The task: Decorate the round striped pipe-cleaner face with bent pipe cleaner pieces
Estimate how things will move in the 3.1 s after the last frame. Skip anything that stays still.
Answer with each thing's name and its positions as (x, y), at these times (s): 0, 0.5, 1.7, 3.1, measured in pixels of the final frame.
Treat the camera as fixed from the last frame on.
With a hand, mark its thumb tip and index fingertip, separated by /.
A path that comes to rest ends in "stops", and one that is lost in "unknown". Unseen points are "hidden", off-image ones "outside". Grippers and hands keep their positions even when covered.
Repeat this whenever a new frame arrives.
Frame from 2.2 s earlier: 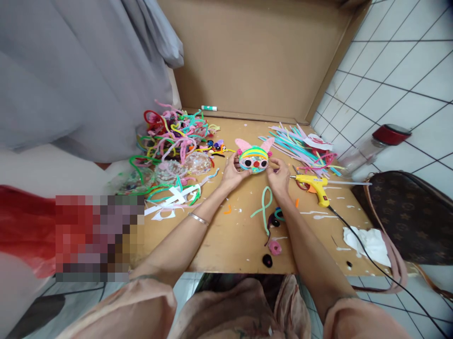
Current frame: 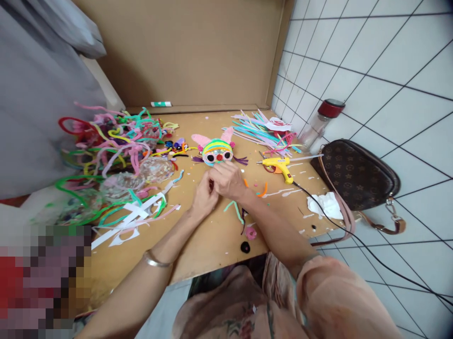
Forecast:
left hand: (221, 184)/(218, 182) (224, 194)/(225, 191) (225, 186)/(223, 190) (196, 185)/(198, 170)
right hand: (211, 173)/(211, 180) (209, 175)/(211, 182) (231, 165)/(226, 170) (216, 192)/(197, 178)

